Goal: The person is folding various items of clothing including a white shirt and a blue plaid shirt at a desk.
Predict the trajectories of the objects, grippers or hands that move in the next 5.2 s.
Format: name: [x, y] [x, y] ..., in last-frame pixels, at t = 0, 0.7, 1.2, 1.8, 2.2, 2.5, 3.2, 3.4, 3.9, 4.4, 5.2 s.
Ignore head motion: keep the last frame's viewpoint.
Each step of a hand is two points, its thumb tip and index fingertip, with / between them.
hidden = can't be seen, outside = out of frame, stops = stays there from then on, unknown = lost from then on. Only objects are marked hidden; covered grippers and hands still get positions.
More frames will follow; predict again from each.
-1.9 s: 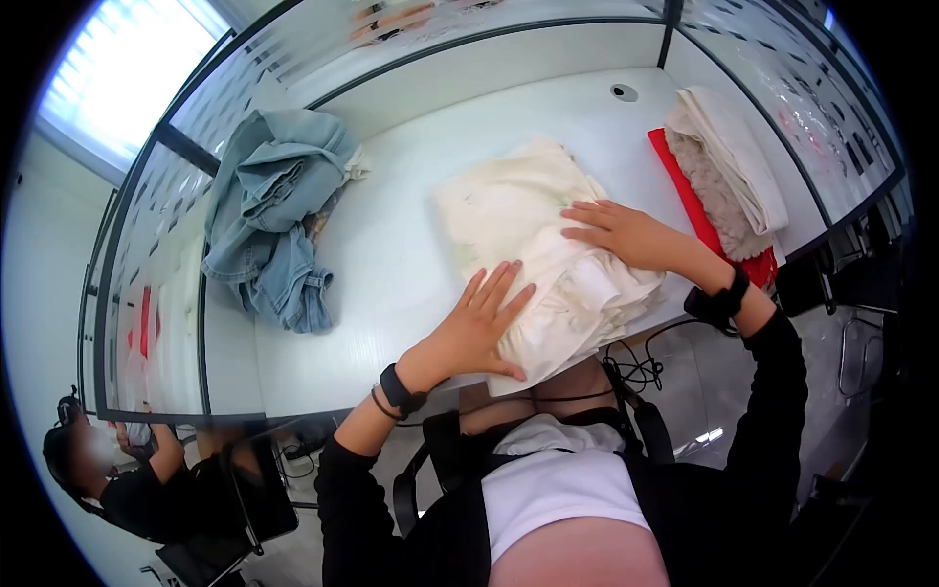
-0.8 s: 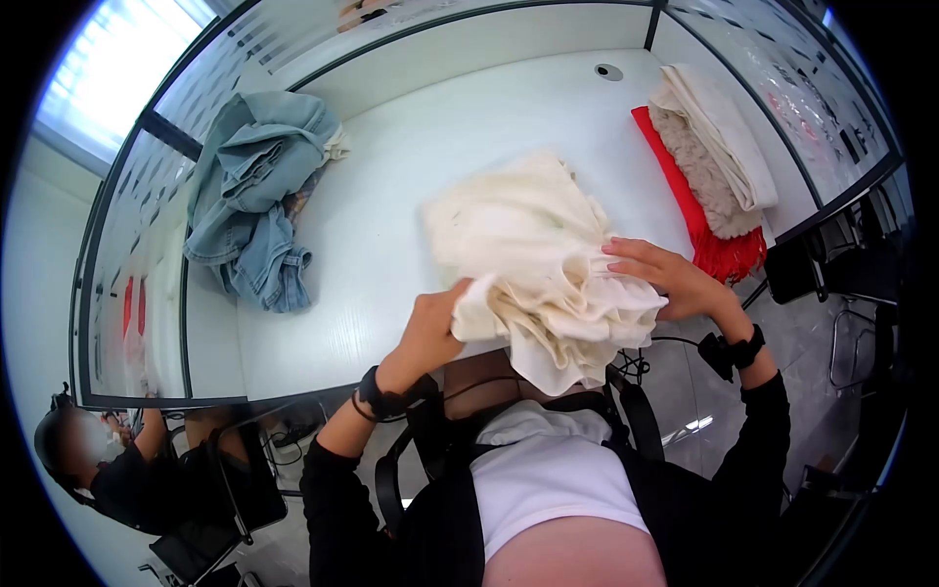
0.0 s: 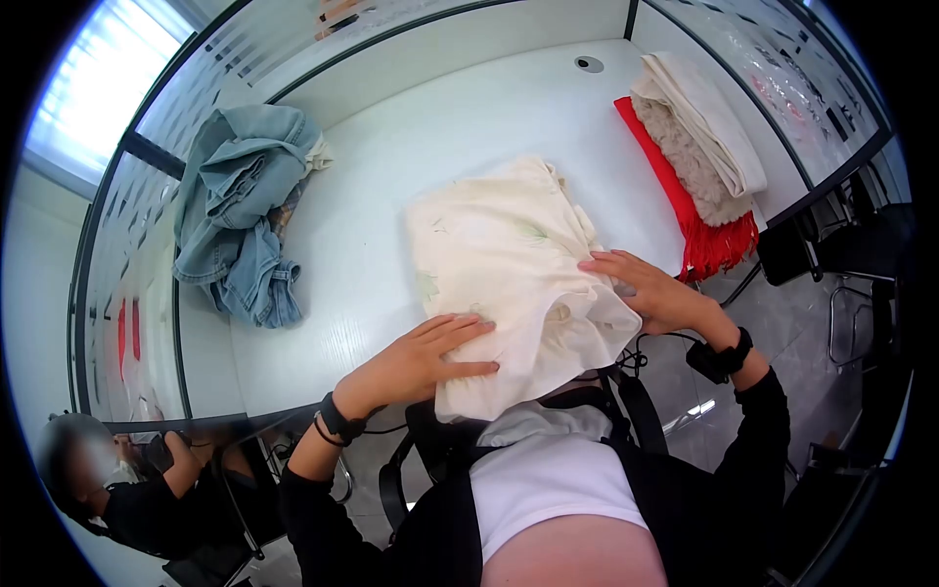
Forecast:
cream garment with faint green print: [514, 286] [509, 289] [505, 270] [491, 226] [487, 232] [477, 219] [481, 220] [494, 218] [481, 221] [480, 231] [480, 233]
left hand: [448, 378]/[489, 369] [484, 364]/[494, 327] [431, 228]/[434, 212] [404, 211]/[415, 223] [401, 208]/[414, 220] [395, 216]/[408, 213] [390, 215]/[371, 196] [420, 216]/[423, 184] [499, 262]/[498, 194] unknown
right hand: [627, 325]/[592, 302] [591, 312]/[567, 326] [574, 294]/[570, 242] [544, 168]/[552, 181] [544, 278]/[546, 215] [545, 201]/[545, 192] [526, 177]/[529, 156] [517, 153]/[551, 160] [504, 199]/[484, 164] [507, 201]/[487, 168] [527, 240]/[496, 196]

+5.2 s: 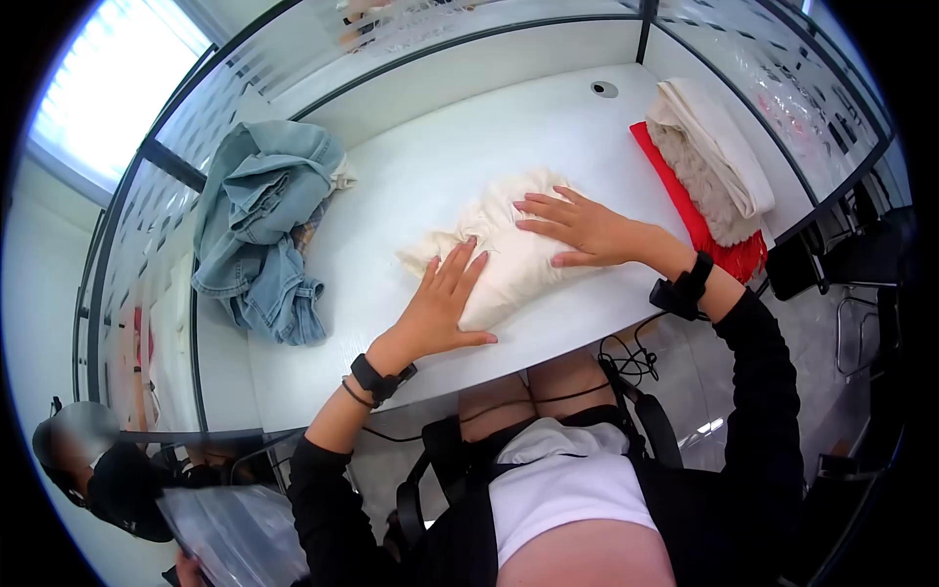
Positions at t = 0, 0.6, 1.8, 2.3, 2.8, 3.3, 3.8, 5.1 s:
cream garment with faint green print: [506, 257] [519, 290] [744, 132] [737, 157] [735, 152] [722, 142] stops
light blue jeans: [264, 217] [264, 217] [264, 217] [264, 217] [264, 217] [264, 217] [264, 217] [283, 224]
left hand: [492, 339]/[483, 257] [485, 368]/[495, 300] [758, 86]/[736, 52] [734, 111]/[724, 86] [712, 106]/[704, 80] [588, 100]/[579, 69] [274, 206]/[240, 194] [382, 247]/[379, 230]
right hand: [553, 264]/[523, 221] [595, 338]/[549, 264] [793, 152]/[783, 147] [783, 150]/[780, 119] [771, 143]/[761, 116] [768, 163]/[741, 106] [539, 194]/[519, 174] [531, 252]/[552, 250]

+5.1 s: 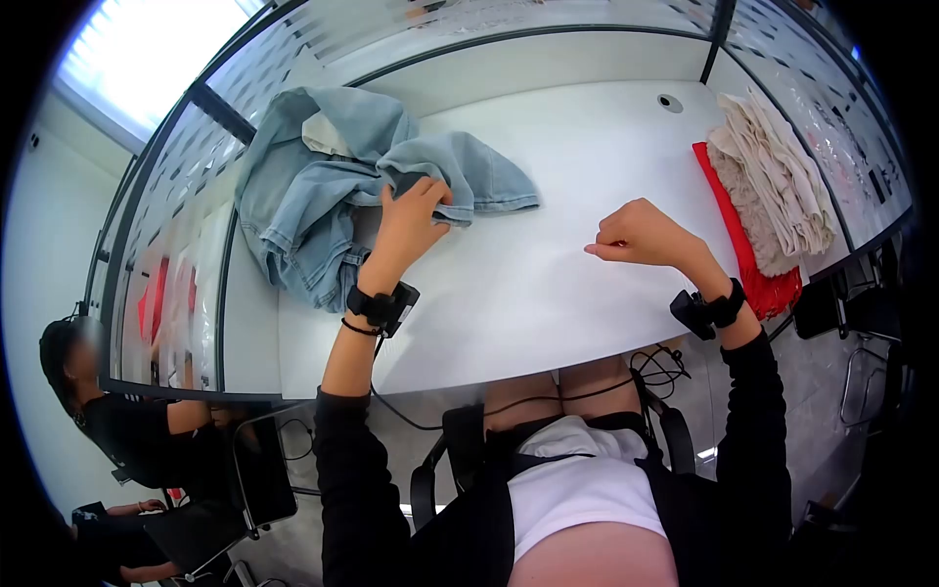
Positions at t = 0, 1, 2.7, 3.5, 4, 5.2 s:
white T-shirt with neckline lettering: [326, 136] [326, 136] [610, 102] [697, 209] [637, 220] [675, 161]
light blue jeans: [345, 183] [389, 176] [482, 269] [463, 212] [352, 189] [314, 214]
left hand: [446, 222]/[447, 204] [554, 239]/[564, 216] outside [550, 270]/[571, 264] [307, 188]/[299, 180] [609, 226]/[581, 132]
right hand: [598, 249]/[617, 250] [592, 219]/[590, 214] [670, 130]/[670, 91] [756, 144]/[749, 137] [708, 241]/[712, 222] [645, 35]/[642, 23]

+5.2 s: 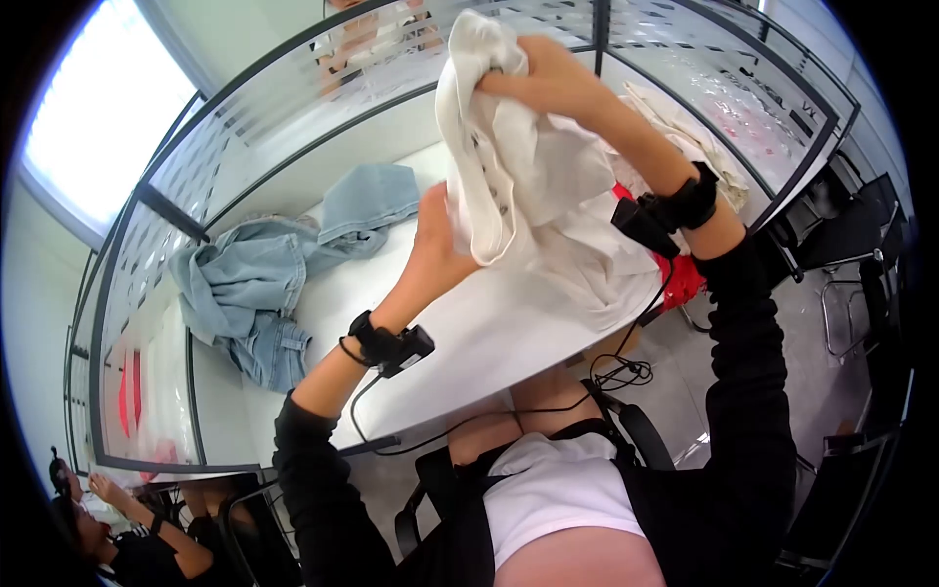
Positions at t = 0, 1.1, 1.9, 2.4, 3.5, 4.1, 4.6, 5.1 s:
white T-shirt with neckline lettering: [536, 183] [369, 177] [462, 281] [465, 300] [461, 307] [465, 292] stops
light blue jeans: [271, 271] [271, 271] [271, 271] [271, 271] [271, 271] [271, 271] [242, 286] [237, 288]

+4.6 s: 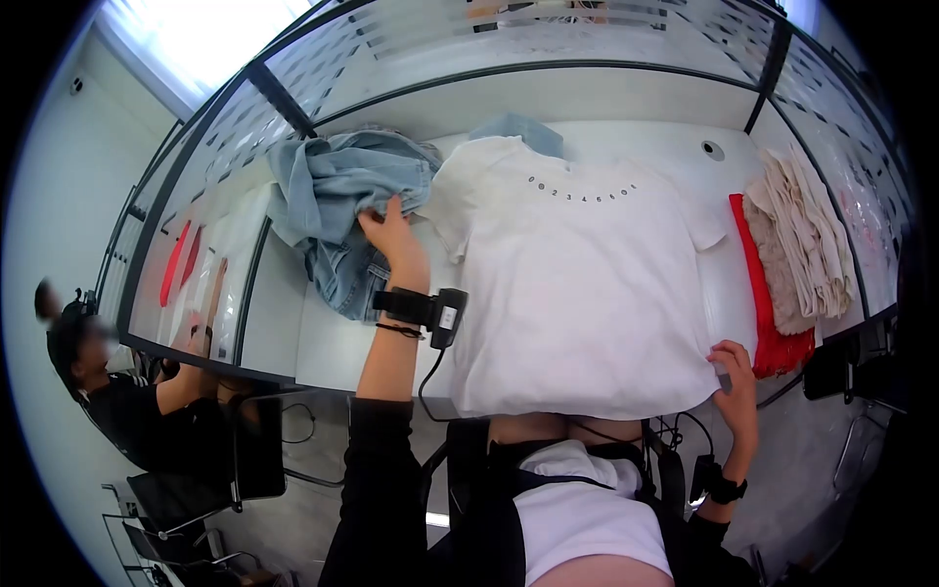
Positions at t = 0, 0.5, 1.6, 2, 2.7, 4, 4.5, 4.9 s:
light blue jeans: [349, 198] [348, 200] [364, 206] [365, 199] [365, 199] [364, 175] [364, 205] [351, 204]
left hand: [395, 195]/[379, 195] [413, 204]/[395, 187] [402, 286]/[398, 266] [426, 279]/[435, 257] [461, 273]/[465, 251] [301, 82]/[288, 63] [297, 200]/[297, 175] [295, 178]/[277, 156]
right hand: [718, 384]/[716, 360] [717, 382]/[716, 358] [714, 379]/[716, 358] [713, 376]/[715, 357] [710, 378]/[716, 359] [715, 384]/[705, 352] [715, 384]/[705, 355] [715, 370]/[721, 325]

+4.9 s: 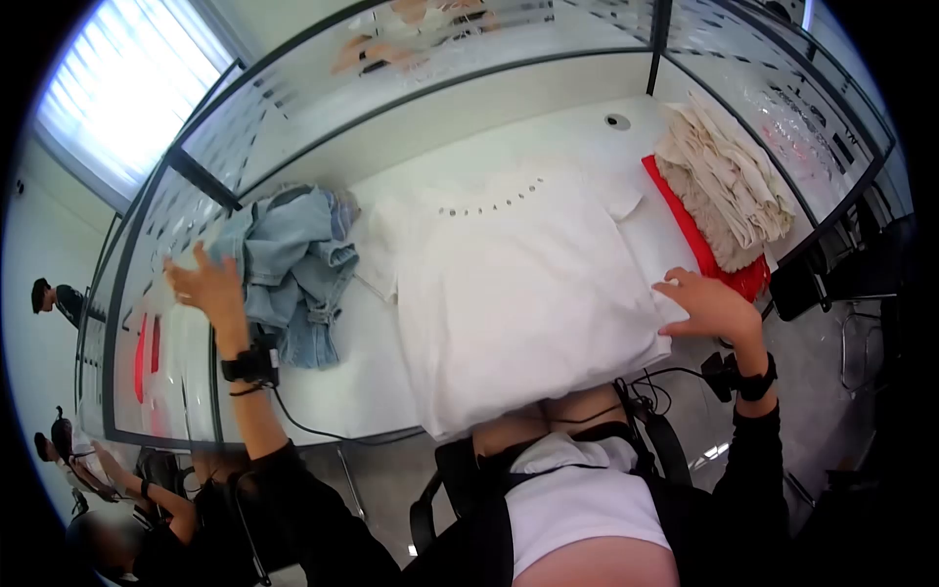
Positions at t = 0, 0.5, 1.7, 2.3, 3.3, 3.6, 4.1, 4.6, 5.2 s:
white T-shirt with neckline lettering: [516, 293] [518, 284] [506, 259] [504, 262] [512, 288] [510, 290] [513, 282] stops
left hand: [226, 255]/[206, 239] [448, 271]/[425, 225] [439, 375]/[442, 332] [374, 356]/[377, 336] [394, 405]/[398, 389] [416, 414]/[414, 398] [419, 320]/[414, 285] [374, 239]/[360, 237] [377, 233]/[375, 222]
right hand: [663, 329]/[657, 286] [564, 230]/[539, 183] [605, 258]/[597, 233] [667, 264]/[666, 249] [668, 317]/[656, 305] [654, 342]/[648, 321] [611, 275]/[596, 246] [600, 178]/[610, 160] [606, 159]/[609, 150]

